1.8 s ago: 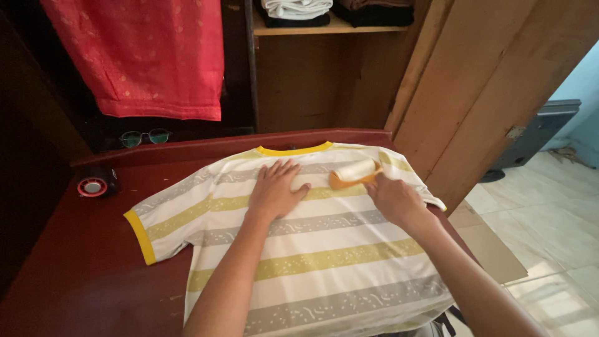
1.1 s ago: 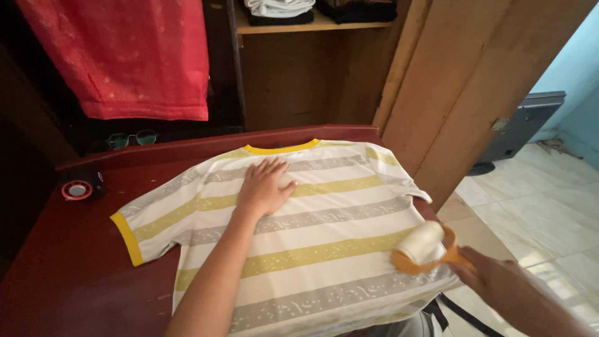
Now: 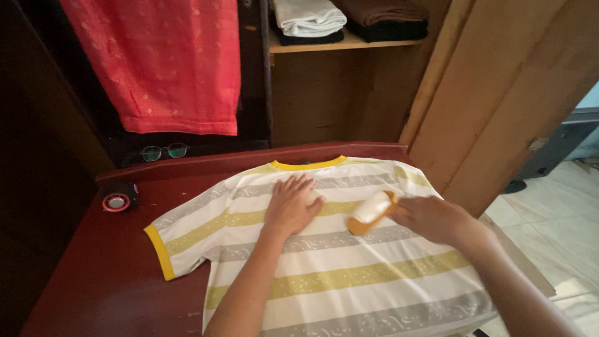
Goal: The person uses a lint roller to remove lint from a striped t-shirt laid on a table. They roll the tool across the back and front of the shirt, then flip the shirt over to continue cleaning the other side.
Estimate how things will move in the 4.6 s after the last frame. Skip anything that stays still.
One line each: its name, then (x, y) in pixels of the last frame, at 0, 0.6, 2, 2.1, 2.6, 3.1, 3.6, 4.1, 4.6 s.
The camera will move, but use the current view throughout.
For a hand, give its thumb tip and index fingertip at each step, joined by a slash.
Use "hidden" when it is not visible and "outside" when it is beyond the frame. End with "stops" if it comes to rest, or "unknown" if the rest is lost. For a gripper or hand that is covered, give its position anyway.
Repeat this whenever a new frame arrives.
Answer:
orange-handled lint roller: (379, 213) (325, 175) (427, 283) (410, 268) (334, 206) (300, 178) (324, 205) (379, 258) (340, 228)
left hand: (321, 200)/(309, 179) (304, 185)/(293, 174) (278, 202)/(265, 177) (278, 201)/(265, 178) (275, 200)/(262, 179) (272, 200)/(260, 179) (271, 200)/(258, 179) (259, 198)/(250, 187) (213, 229)/(204, 203)
right hand: (391, 213)/(402, 214) (334, 177)/(345, 177) (444, 296)/(454, 289) (425, 277)/(433, 268) (343, 208)/(356, 204) (307, 179)/(321, 180) (331, 214)/(345, 212) (395, 270)/(406, 266) (354, 232)/(363, 222)

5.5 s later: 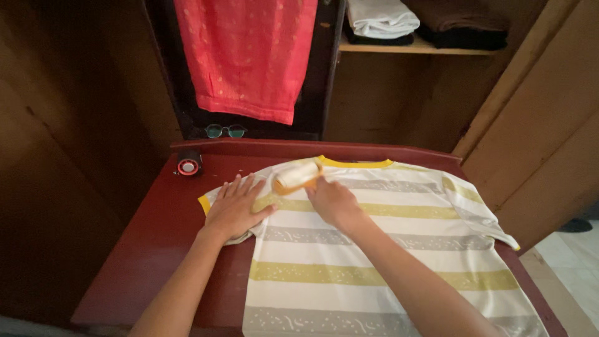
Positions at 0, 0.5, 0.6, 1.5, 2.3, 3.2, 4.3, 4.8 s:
orange-handled lint roller: (301, 182) (375, 251) (400, 269) (331, 266) (166, 216) stops
striped t-shirt with yellow trim: (360, 253) (360, 253) (360, 253) (360, 253) (360, 253) (360, 253) (397, 262) (417, 276)
left hand: (275, 209)/(260, 179) (278, 208)/(265, 177) (280, 210)/(267, 178) (282, 207)/(278, 184) (280, 206)/(273, 183) (277, 209)/(277, 186) (341, 216)/(352, 203) (357, 237)/(369, 216)
right hand: (308, 188)/(323, 187) (387, 266)/(398, 260) (418, 285)/(424, 272) (347, 275)/(341, 254) (160, 229)/(191, 218) (220, 218)/(240, 188) (355, 207)/(350, 204) (369, 236)/(371, 220)

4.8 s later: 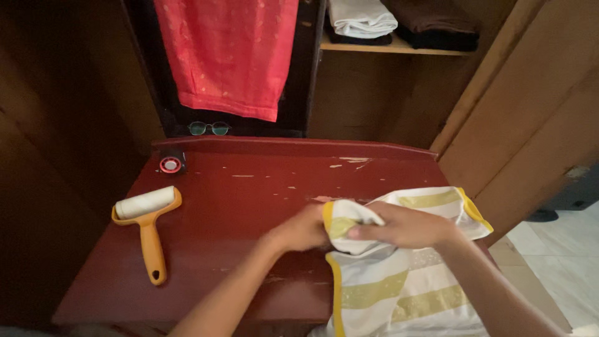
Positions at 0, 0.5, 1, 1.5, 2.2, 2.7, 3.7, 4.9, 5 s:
striped t-shirt with yellow trim: (398, 271) (390, 246) (401, 244) (361, 260) (368, 218) (338, 250) (354, 253) (354, 246) (352, 246)
left hand: (340, 235)/(352, 214) (330, 201)/(328, 203) (308, 192)/(312, 190) (269, 167)/(281, 179) (250, 84)/(260, 97) (277, 160)/(287, 178) (288, 161)/(283, 152) (340, 191)/(333, 169) (339, 191)/(332, 168)
right hand: (351, 234)/(354, 218) (449, 173)/(431, 166) (506, 142)/(500, 138) (473, 189)/(459, 195) (515, 133)/(501, 136) (511, 151)/(512, 138) (438, 161)/(447, 155) (450, 208)/(443, 194) (455, 203)/(456, 198)

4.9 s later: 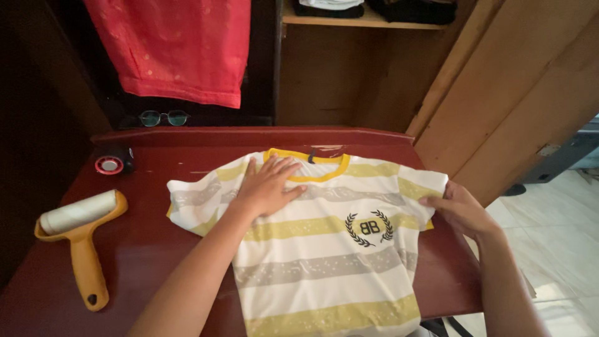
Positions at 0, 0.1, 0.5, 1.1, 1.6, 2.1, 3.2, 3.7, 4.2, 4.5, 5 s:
left hand: (306, 189)/(298, 162) (305, 189)/(297, 161) (304, 189)/(295, 163) (304, 192)/(296, 164) (289, 188)/(285, 160) (217, 218)/(208, 213) (256, 191)/(251, 170) (252, 183)/(245, 159) (238, 246)/(226, 254) (261, 269)/(247, 266) (240, 230)/(247, 212)
right hand: (423, 201)/(416, 184) (429, 193)/(429, 187) (457, 185)/(475, 183) (343, 193)/(355, 160) (347, 184)/(354, 156) (348, 182)/(356, 155) (347, 181)/(356, 155) (348, 178)/(357, 155) (403, 248)/(414, 252) (401, 277)/(421, 278) (425, 243)/(427, 237)

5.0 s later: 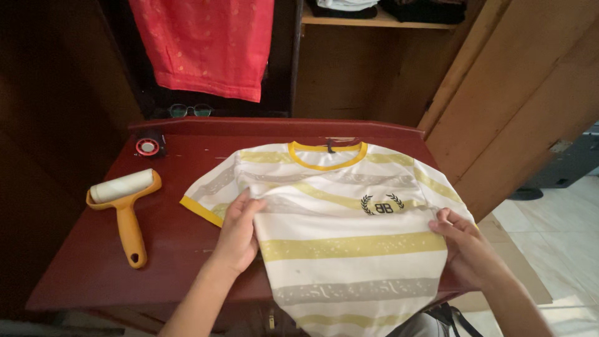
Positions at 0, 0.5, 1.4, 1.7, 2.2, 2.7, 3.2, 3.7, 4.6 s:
striped t-shirt with yellow trim: (344, 223) (346, 228) (337, 236) (339, 234) (337, 228) (336, 228) (331, 223) stops
left hand: (263, 200)/(269, 186) (285, 205)/(273, 207) (265, 194)/(257, 181) (261, 174)/(252, 152) (237, 159)/(228, 159) (261, 173)/(245, 159) (253, 159)/(239, 141) (277, 165)/(265, 143) (279, 166)/(267, 145)
right hand: (431, 223)/(434, 219) (428, 232)/(417, 216) (415, 216)/(417, 195) (386, 199)/(395, 175) (391, 182)/(403, 163) (392, 181)/(404, 161) (383, 193)/(389, 166) (375, 184)/(384, 156) (112, 277)/(120, 243)

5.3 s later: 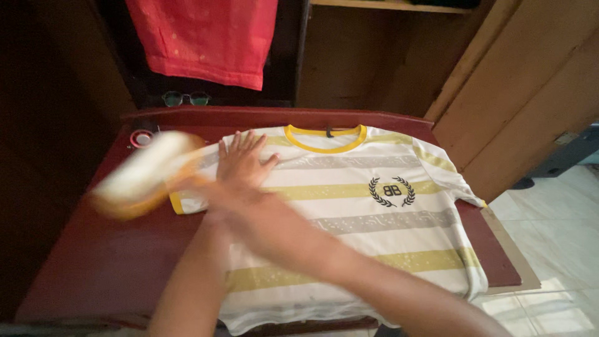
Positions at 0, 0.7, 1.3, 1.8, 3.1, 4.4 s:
orange-handled lint roller: (164, 184) (358, 167) (375, 180) (414, 186) (419, 181) (409, 157)
left hand: (278, 159)/(263, 133) (301, 156)/(280, 128) (309, 159)/(287, 134) (316, 163)/(293, 137) (316, 162)/(293, 137) (373, 173)/(362, 147)
right hand: (224, 220)/(188, 186) (378, 180)/(373, 161) (392, 197)/(388, 174) (433, 211)/(432, 181) (440, 204)/(439, 179) (420, 175)/(423, 154)

